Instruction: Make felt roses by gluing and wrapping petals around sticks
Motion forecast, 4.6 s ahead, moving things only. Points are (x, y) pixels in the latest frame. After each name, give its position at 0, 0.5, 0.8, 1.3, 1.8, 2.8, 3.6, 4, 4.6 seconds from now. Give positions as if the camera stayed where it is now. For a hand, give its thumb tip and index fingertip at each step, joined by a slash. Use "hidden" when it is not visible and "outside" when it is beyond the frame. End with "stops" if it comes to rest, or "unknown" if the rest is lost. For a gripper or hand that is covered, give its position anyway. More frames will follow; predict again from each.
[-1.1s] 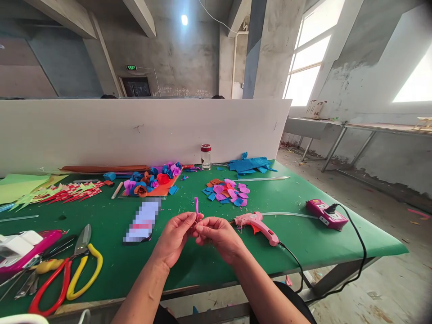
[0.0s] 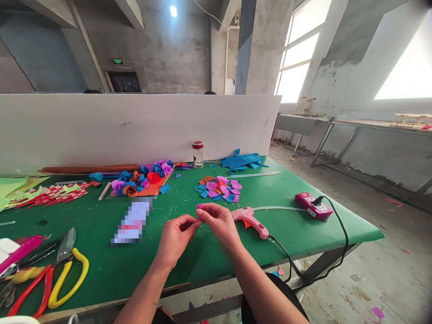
thin stick with rolled purple felt bud: (199, 210) (199, 212) (200, 211) (197, 219) (195, 220) (198, 210) (204, 214) stops
left hand: (205, 223)/(201, 229) (206, 222)/(201, 226) (207, 223)/(203, 226) (197, 219)/(197, 220) (196, 219)/(197, 222) (204, 226)/(200, 228) (208, 230)/(202, 233) (205, 226)/(201, 230) (210, 229)/(204, 232)
right hand: (196, 212)/(197, 211) (208, 202)/(204, 209) (195, 216)/(201, 216) (194, 223)/(196, 216) (195, 221)/(193, 222) (206, 205)/(202, 213) (213, 198)/(210, 206) (202, 207)/(203, 212) (206, 204)/(209, 213)

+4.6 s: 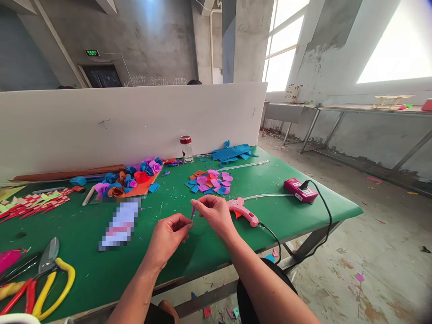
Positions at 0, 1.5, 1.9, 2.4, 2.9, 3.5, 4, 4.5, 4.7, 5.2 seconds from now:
thin stick with rolled purple felt bud: (193, 212) (192, 198) (188, 202) (172, 207) (168, 208) stops
left hand: (198, 225)/(193, 228) (188, 217)/(180, 228) (181, 211)/(187, 210) (176, 213)/(179, 214) (174, 213)/(175, 214) (171, 213)/(172, 214) (172, 213)/(173, 215) (174, 212)/(177, 215) stops
right hand: (193, 200)/(196, 209) (190, 205)/(192, 210) (187, 210)/(187, 216) (178, 220)/(179, 229) (172, 227)/(178, 229) (173, 227)/(170, 224) (172, 228)/(172, 225) (172, 225)/(176, 227) stops

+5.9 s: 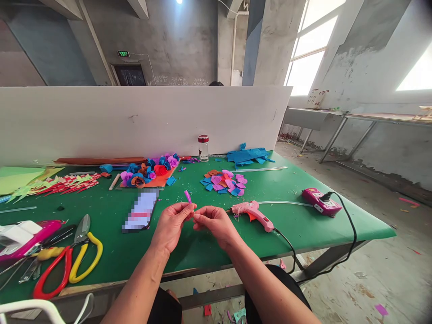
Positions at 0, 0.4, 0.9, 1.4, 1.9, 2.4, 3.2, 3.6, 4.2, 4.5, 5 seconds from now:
thin stick with rolled purple felt bud: (189, 199) (190, 199) (188, 201) (197, 205) (200, 203) (200, 203) (203, 205) (205, 207) (197, 202) (193, 200) (196, 197)
left hand: (195, 205)/(195, 208) (196, 207)/(195, 208) (194, 207)/(193, 207) (205, 212)/(203, 214) (207, 213)/(205, 211) (206, 212)/(204, 211) (211, 216)/(209, 215) (213, 218)/(210, 219) (204, 209)/(203, 210) (200, 208)/(199, 208) (199, 207)/(199, 204)
right hand: (193, 215)/(194, 218) (193, 215)/(194, 219) (191, 218)/(193, 220) (205, 202)/(201, 209) (208, 201)/(209, 206) (208, 200)/(208, 204) (201, 207)/(201, 207) (203, 203)/(203, 205) (212, 196)/(209, 206) (196, 218)/(198, 220) (197, 214)/(200, 216)

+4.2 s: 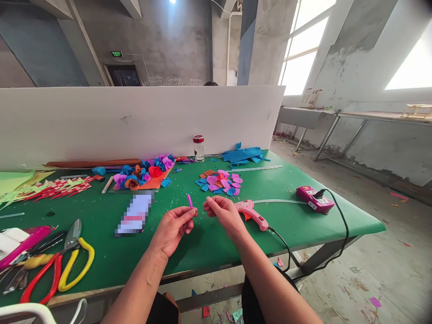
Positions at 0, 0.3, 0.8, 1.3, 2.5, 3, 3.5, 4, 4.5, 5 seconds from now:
thin stick with rolled purple felt bud: (190, 203) (187, 202) (190, 199) (191, 198) (191, 204) (186, 198) (178, 198) (182, 208) (193, 214) (194, 216)
purple felt petal: hidden hidden hidden hidden hidden hidden hidden (199, 218) (198, 231) (199, 234)
left hand: (197, 211)/(197, 212) (193, 210)/(193, 209) (193, 209)/(193, 206) (191, 206)/(192, 203) (197, 210)/(194, 210) (190, 206)/(190, 207) (183, 204)/(185, 208) (196, 216)/(197, 216) (198, 222)/(195, 230) (196, 225)/(194, 233)
right hand: (205, 198)/(203, 208) (190, 220)/(192, 222) (191, 216)/(194, 218) (192, 215)/(195, 218) (194, 208)/(196, 211) (237, 175)/(235, 178) (222, 176)/(220, 176) (199, 221)/(204, 219) (262, 211)/(262, 209) (247, 210)/(255, 219)

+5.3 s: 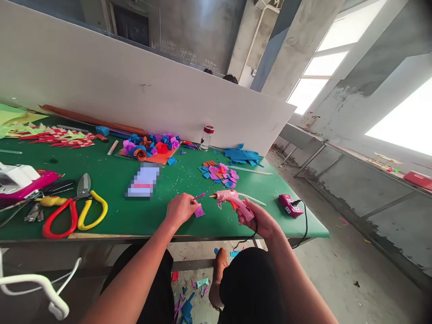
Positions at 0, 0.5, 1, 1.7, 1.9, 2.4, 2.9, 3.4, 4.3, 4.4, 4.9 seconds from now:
pink hot glue gun: (233, 200) (232, 205) (224, 209) (221, 207) stops
right hand: (243, 201)/(238, 208) (234, 214)/(229, 216) (224, 216)/(222, 221) (222, 217)/(223, 223) (222, 216)/(223, 223) (223, 215)/(224, 222) stops

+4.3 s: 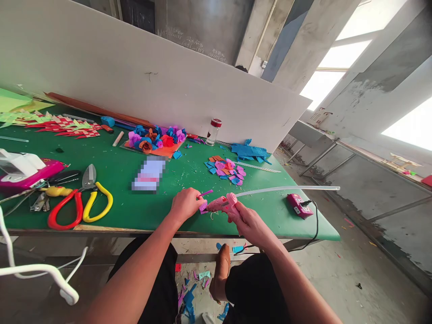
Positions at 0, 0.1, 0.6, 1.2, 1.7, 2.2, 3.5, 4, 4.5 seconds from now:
pink hot glue gun: (227, 204) (227, 204) (228, 204) (230, 204) (232, 204) (232, 204) (226, 205) (238, 203) (251, 198)
right hand: (230, 213)/(231, 218) (230, 213)/(231, 218) (230, 213)/(231, 217) (233, 213)/(232, 216) (234, 213)/(232, 215) (235, 213)/(233, 215) (229, 214)/(230, 219) (239, 206)/(238, 217) (253, 200)/(250, 205)

